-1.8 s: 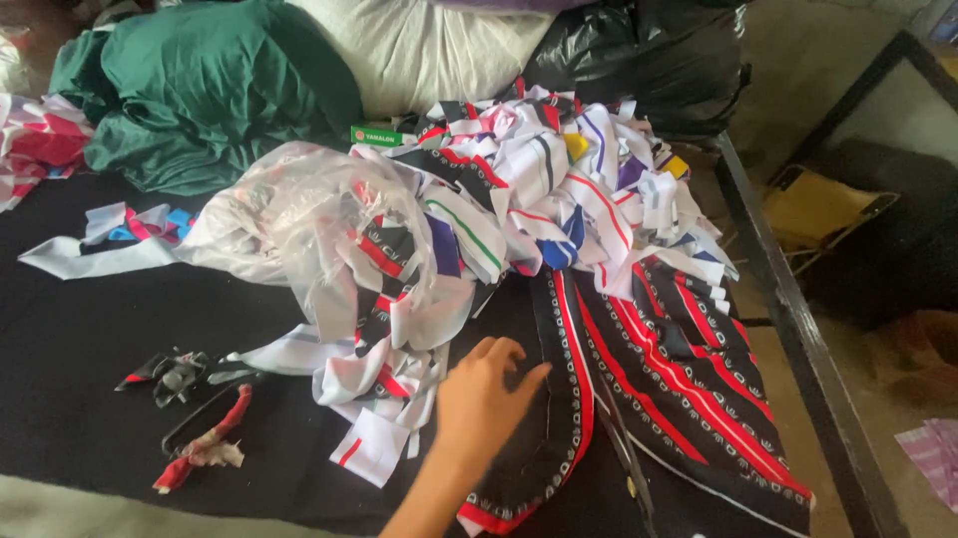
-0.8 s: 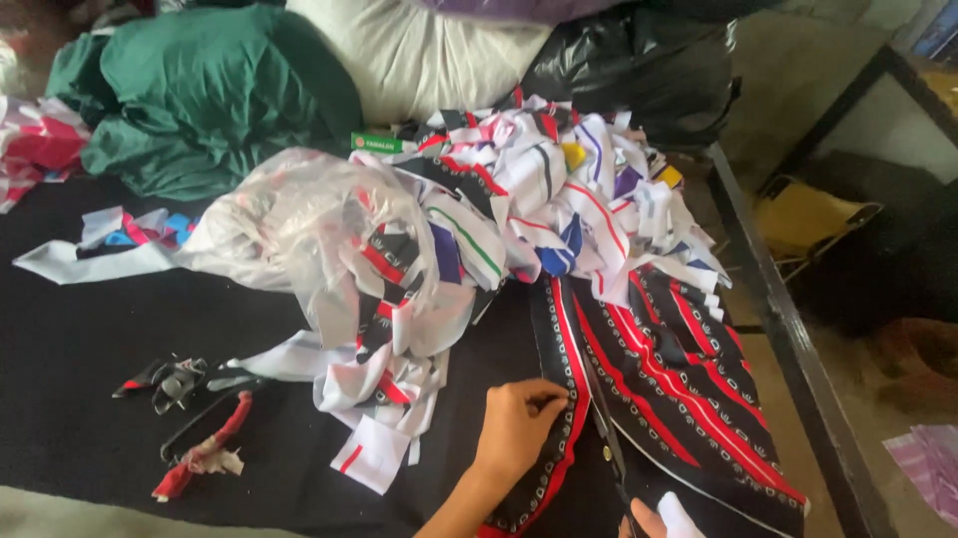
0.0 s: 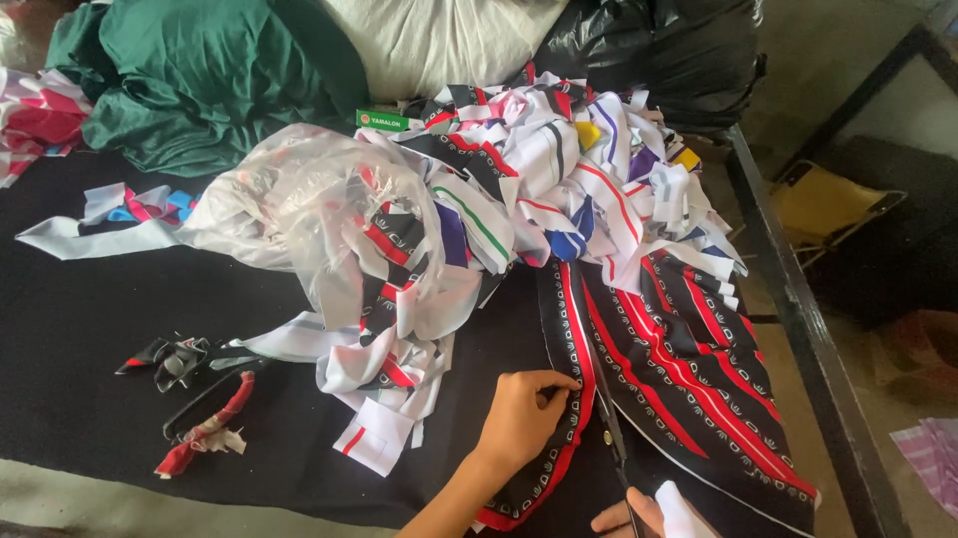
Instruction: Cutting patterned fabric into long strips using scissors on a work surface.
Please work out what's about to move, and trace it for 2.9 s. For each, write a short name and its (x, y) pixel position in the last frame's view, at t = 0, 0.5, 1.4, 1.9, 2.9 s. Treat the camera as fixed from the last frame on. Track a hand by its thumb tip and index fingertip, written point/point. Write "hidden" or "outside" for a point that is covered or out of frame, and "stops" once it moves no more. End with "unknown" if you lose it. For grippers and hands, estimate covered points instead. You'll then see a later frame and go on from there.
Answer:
large black-handled scissors: (611, 433) (614, 432) (621, 437) (726, 396) (683, 307)
left hand: (563, 391)/(580, 387) (561, 392)/(579, 386) (559, 394)/(575, 388) (585, 412)/(583, 359) (556, 438)/(550, 442)
right hand: (629, 480)/(594, 523) (656, 478)/(639, 493) (671, 492)/(664, 504) outside/(712, 477) (682, 330)/(647, 350)

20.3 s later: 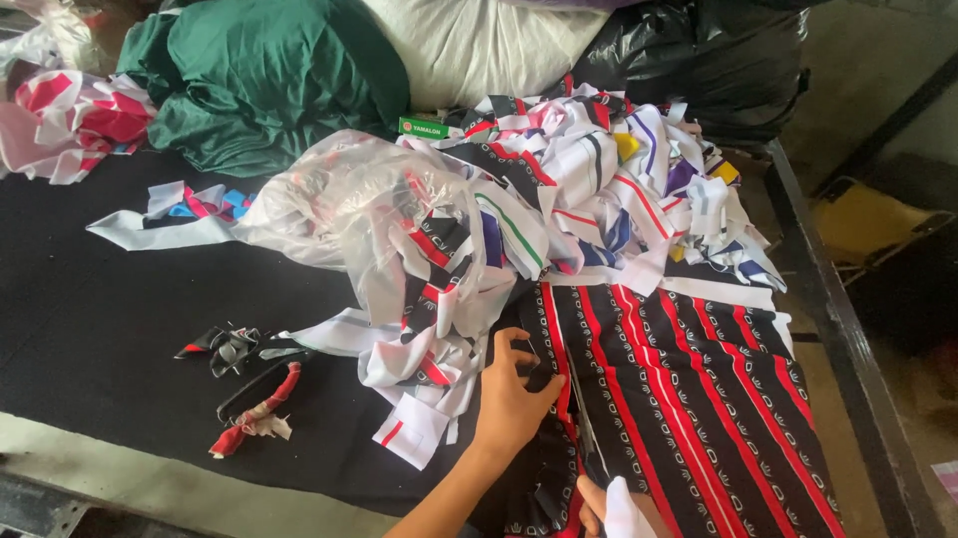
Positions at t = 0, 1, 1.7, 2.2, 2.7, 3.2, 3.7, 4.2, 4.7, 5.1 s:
large black-handled scissors: (585, 433) (584, 414) (580, 408) (590, 414) (589, 411) (578, 402) (576, 390) (573, 392) (569, 378) (573, 382)
left hand: (561, 376)/(529, 340) (563, 384)/(531, 342) (564, 385)/(533, 341) (535, 363)/(518, 340) (533, 361)/(541, 327) (546, 372)/(532, 322) (548, 373)/(532, 323) (550, 374)/(532, 325) (549, 380)/(532, 328) (549, 381)/(533, 329)
right hand: (589, 465)/(593, 529) (587, 459)/(597, 494) (581, 453)/(595, 485) (615, 451)/(606, 508) (612, 448)/(604, 508) (582, 447)/(579, 493) (575, 435)/(584, 478) (573, 437)/(584, 475) (569, 414)/(572, 463) (581, 430)/(577, 454)

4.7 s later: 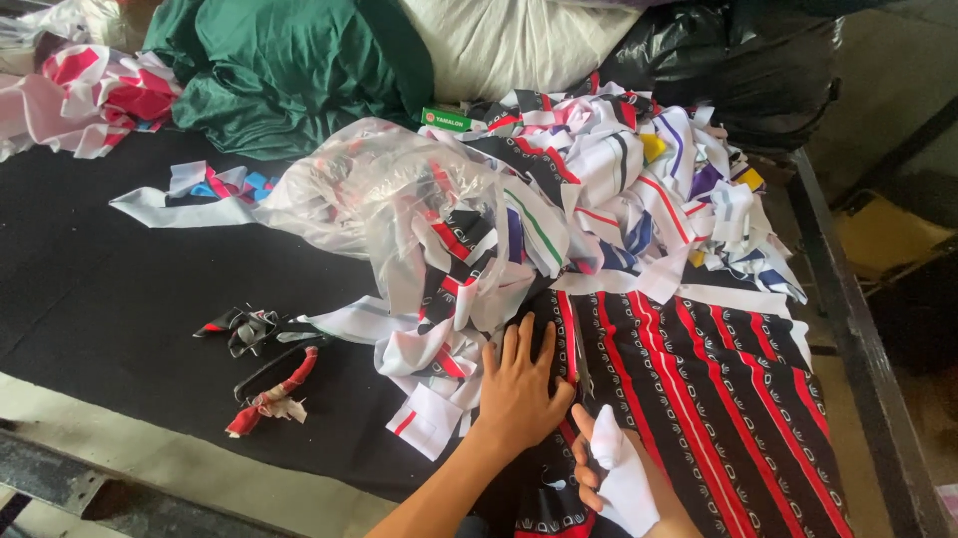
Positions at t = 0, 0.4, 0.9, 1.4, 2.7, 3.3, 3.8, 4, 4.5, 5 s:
large black-handled scissors: (585, 378) (589, 382) (594, 379) (595, 376) (592, 363) (587, 363) (587, 358) (583, 352) stops
left hand: (568, 378)/(552, 325) (568, 379)/(553, 326) (567, 358)/(564, 314) (568, 368)/(560, 317) (572, 381)/(562, 325) stops
right hand: (583, 414)/(585, 462) (594, 430)/(590, 454) (600, 418)/(607, 467) (600, 418)/(617, 466) (599, 407)/(615, 459) (597, 407)/(600, 453) (599, 399)/(582, 426) (588, 395)/(574, 421) (597, 395)/(568, 391) (596, 384)/(564, 379)

